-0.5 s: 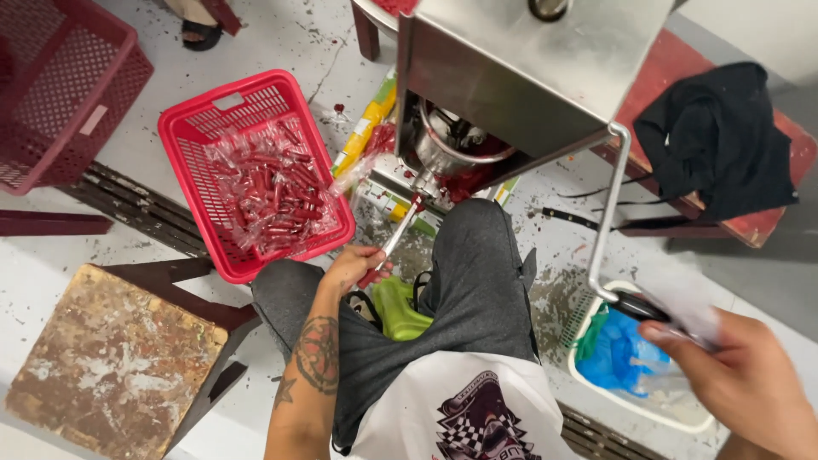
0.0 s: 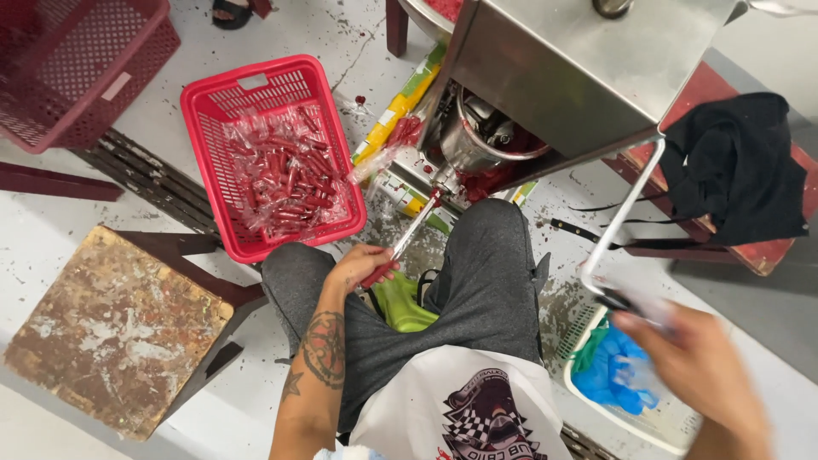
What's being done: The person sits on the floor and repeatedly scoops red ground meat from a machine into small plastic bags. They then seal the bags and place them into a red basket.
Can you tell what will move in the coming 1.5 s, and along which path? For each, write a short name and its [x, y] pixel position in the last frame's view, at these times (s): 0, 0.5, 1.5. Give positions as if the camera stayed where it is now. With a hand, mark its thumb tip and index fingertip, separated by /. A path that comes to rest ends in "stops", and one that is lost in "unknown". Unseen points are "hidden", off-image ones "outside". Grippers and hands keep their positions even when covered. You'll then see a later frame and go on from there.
metal crank with black grip: [596, 261] [604, 170] [604, 170]
bunch of empty clear plastic bags: [652, 319] [523, 261] [469, 264]
left hand: [393, 253]/[397, 259] [383, 251]/[380, 246] [413, 250]/[406, 248]
right hand: [626, 319]/[621, 309] [505, 273]/[515, 260] [446, 279]/[458, 262]

